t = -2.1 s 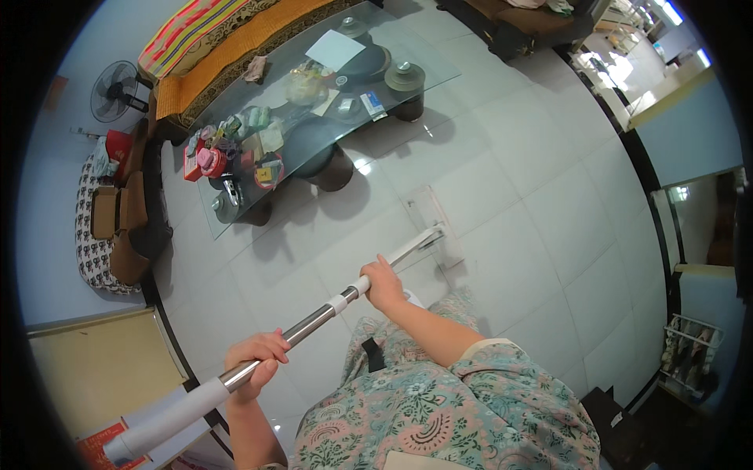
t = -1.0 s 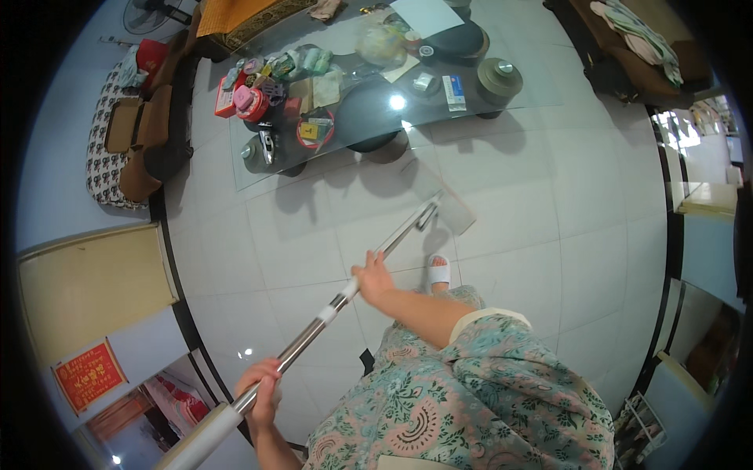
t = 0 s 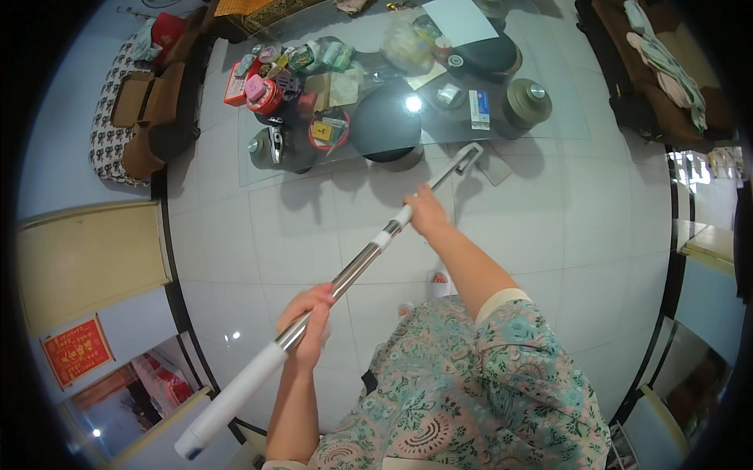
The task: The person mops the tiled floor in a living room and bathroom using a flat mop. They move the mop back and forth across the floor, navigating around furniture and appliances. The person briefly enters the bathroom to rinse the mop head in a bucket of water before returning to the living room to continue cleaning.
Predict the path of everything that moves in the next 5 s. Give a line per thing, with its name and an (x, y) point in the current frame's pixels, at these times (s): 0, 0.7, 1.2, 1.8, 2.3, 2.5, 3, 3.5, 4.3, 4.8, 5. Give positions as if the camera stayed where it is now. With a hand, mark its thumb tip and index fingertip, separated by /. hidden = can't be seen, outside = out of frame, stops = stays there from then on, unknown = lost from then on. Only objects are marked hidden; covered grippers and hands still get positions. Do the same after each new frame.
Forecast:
flat mop with steel and white handle: (394, 227) (346, 318) (282, 339) (301, 331) (416, 333) (495, 352) (414, 366) (241, 354) (329, 324) (503, 369) (478, 395)
crumpled dirty tissue: hidden hidden hidden (233, 418) (308, 414) hidden hidden hidden (227, 393) hidden hidden
left hand: (323, 308)/(327, 307) (263, 391)/(266, 390) (208, 381)/(213, 381) (222, 392)/(225, 387) (317, 389)/(326, 380) (435, 403)/(446, 389) (329, 414)/(345, 407) (179, 398)/(184, 396) (212, 376)/(214, 370) (428, 437)/(445, 427) (399, 452)/(420, 448)
right hand: (414, 212)/(408, 203) (374, 296)/(371, 286) (311, 318)/(305, 310) (313, 305)/(313, 301) (415, 304)/(420, 302) (490, 321)/(494, 319) (420, 330)/(425, 328) (259, 325)/(264, 322) (340, 294)/(343, 291) (496, 327)/(499, 326) (479, 356)/(485, 353)

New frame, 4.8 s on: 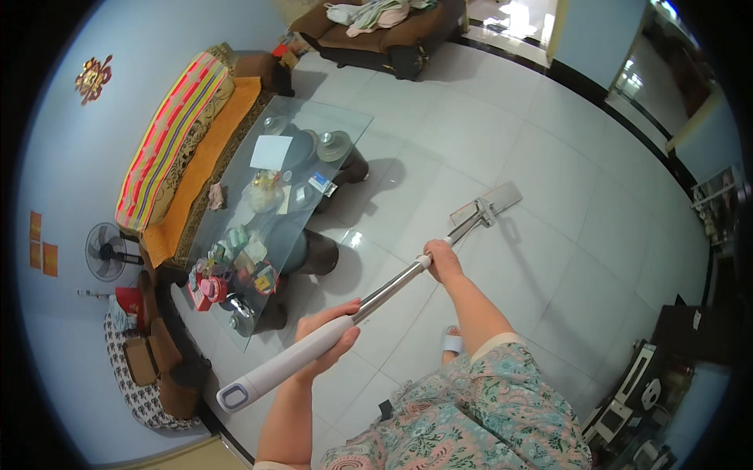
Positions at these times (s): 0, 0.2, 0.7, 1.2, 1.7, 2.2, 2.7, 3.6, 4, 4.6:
flat mop with steel and white handle: (421, 263) (431, 298) (337, 436) (314, 464) (442, 424) (566, 405) outside (472, 467) (606, 387) outside
left hand: (353, 335)/(354, 314) (358, 373)/(363, 352) outside outside outside outside outside outside (588, 463)/(597, 451) outside
right hand: (425, 260)/(425, 256) (440, 288)/(439, 281) (351, 411)/(351, 406) (335, 445)/(335, 438) (446, 395)/(446, 391) (548, 369)/(548, 366) (425, 468)/(425, 464) (469, 442)/(466, 440) (585, 358)/(585, 355) (537, 442)/(542, 438)

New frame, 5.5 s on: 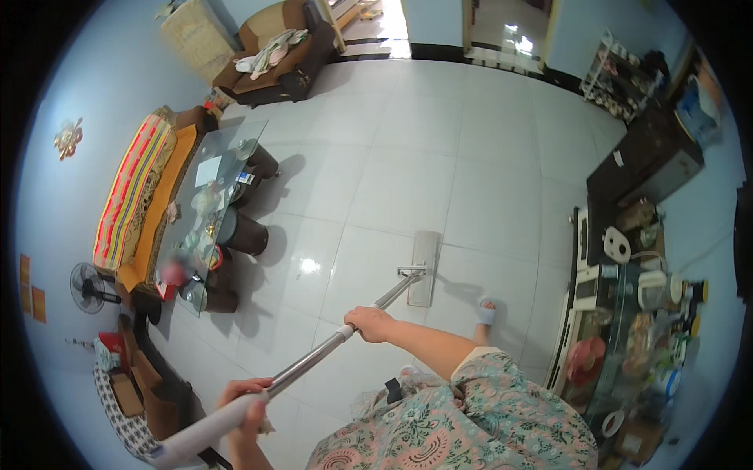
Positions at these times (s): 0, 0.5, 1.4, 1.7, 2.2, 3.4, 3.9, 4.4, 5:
flat mop with steel and white handle: (345, 333) (433, 224) (554, 243) (527, 338) (488, 397) (570, 428) (586, 444) (549, 429) (559, 427)
crumpled dirty tissue: (266, 425) (406, 295) hidden hidden (438, 464) hidden hidden hidden hidden
left hand: (257, 402)/(253, 389) (387, 258)/(385, 255) (542, 241)/(552, 232) (497, 374)/(516, 363) (462, 448)/(462, 436) outside outside outside outside
right hand: (356, 330)/(350, 326) (433, 233)/(429, 233) (533, 246)/(533, 244) (506, 324)/(510, 321) (463, 373)/(470, 367) (535, 402)/(543, 399) (557, 413)/(560, 419) (515, 406)/(519, 407) (524, 399)/(529, 401)

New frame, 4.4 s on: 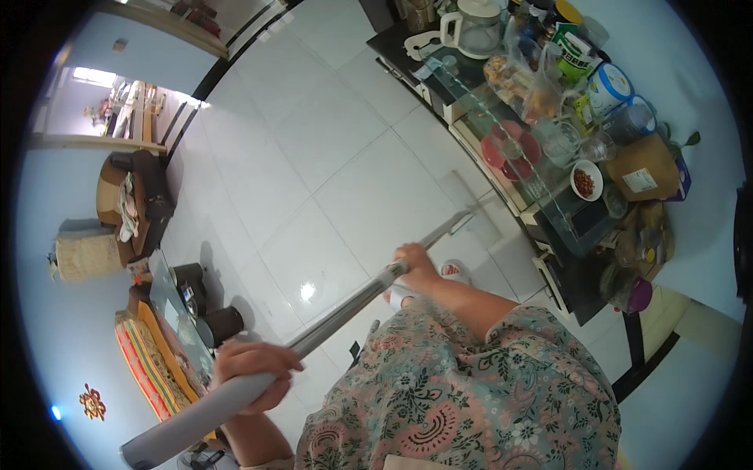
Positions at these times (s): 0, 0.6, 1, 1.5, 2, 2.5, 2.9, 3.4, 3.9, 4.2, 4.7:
flat mop with steel and white handle: (389, 275) (375, 269) (367, 270) (261, 380) (255, 347) (262, 311) (281, 317) (264, 355) (419, 428) (519, 464) (595, 469)
crumpled dirty tissue: hidden hidden hidden hidden hidden hidden hidden (160, 391) outside outside outside
left hand: (289, 380)/(285, 374) (275, 398)/(264, 389) (286, 370)/(282, 356) (218, 448)/(212, 441) (206, 431)/(201, 425) (229, 364)/(225, 358) (201, 382)/(199, 378) (133, 380)/(144, 374) outside/(402, 463) outside outside/(602, 465)
right hand: (394, 268)/(398, 265) (378, 259)/(385, 256) (393, 252)/(389, 249) (288, 358)/(286, 357) (285, 327)/(283, 323) (360, 260)/(365, 256) (319, 276)/(317, 280) (331, 306)/(328, 307) (467, 404)/(460, 400) (527, 451)/(524, 441) outside/(581, 465)

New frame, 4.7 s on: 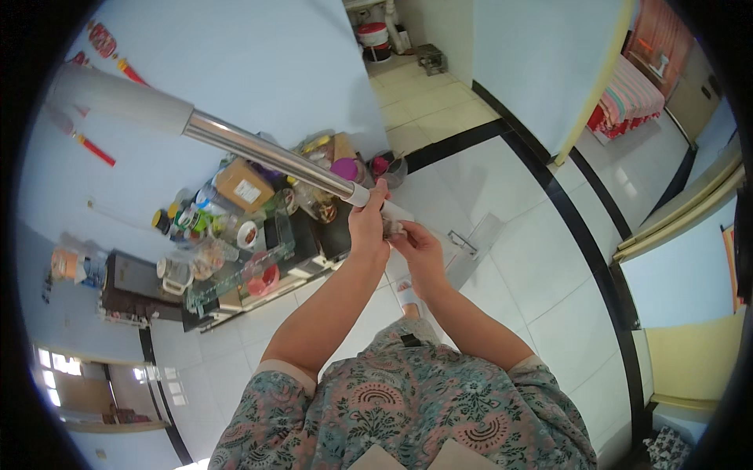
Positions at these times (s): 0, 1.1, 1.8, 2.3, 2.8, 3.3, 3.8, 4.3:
flat mop with steel and white handle: (372, 202) (410, 26) outside outside outside outside (304, 5) (280, 20)
crumpled dirty tissue: (393, 229) (521, 88) (493, 43) (446, 14) (400, 11) (358, 18) (320, 35) (293, 48)
left hand: (379, 181)/(379, 188) (408, 16)/(407, 22) outside outside outside outside (299, 2)/(301, 3) (275, 18)/(276, 19)
right hand: (396, 235)/(396, 220) (527, 88)/(524, 86) (497, 43)/(494, 42) (448, 13)/(447, 14) (402, 10)/(401, 9) (360, 16)/(358, 18) (323, 31)/(321, 34) (296, 45)/(295, 47)

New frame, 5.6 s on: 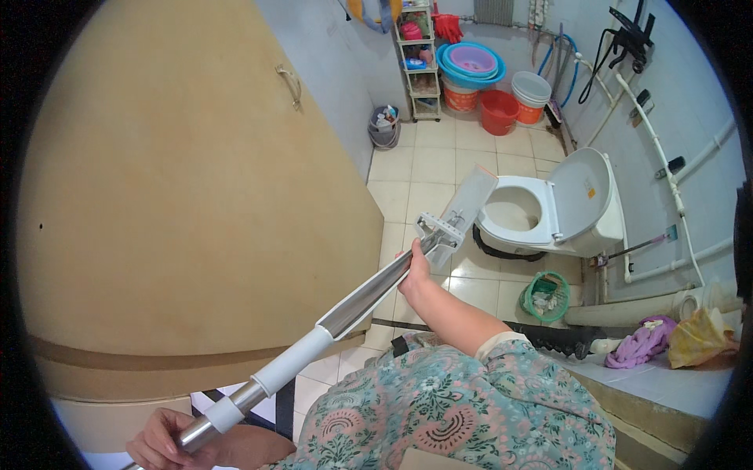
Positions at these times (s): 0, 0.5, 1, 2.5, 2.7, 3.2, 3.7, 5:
flat mop with steel and white handle: (294, 358) (345, 281) (393, 200) (482, 109) (478, 106) (471, 62) (463, 60) (486, 39)
left hand: outside/(162, 469) (213, 415)/(215, 394) (192, 311)/(204, 305) (476, 59)/(470, 57) (472, 55)/(465, 53) (444, 21)/(439, 21) (427, 23)/(423, 24) outside/(443, 2)
right hand: (416, 238)/(406, 250) (396, 216)/(393, 222) (420, 181)/(415, 190) (493, 139)/(493, 140) (493, 137)/(492, 136) (491, 96)/(489, 97) (482, 89)/(480, 91) (497, 66)/(496, 68)

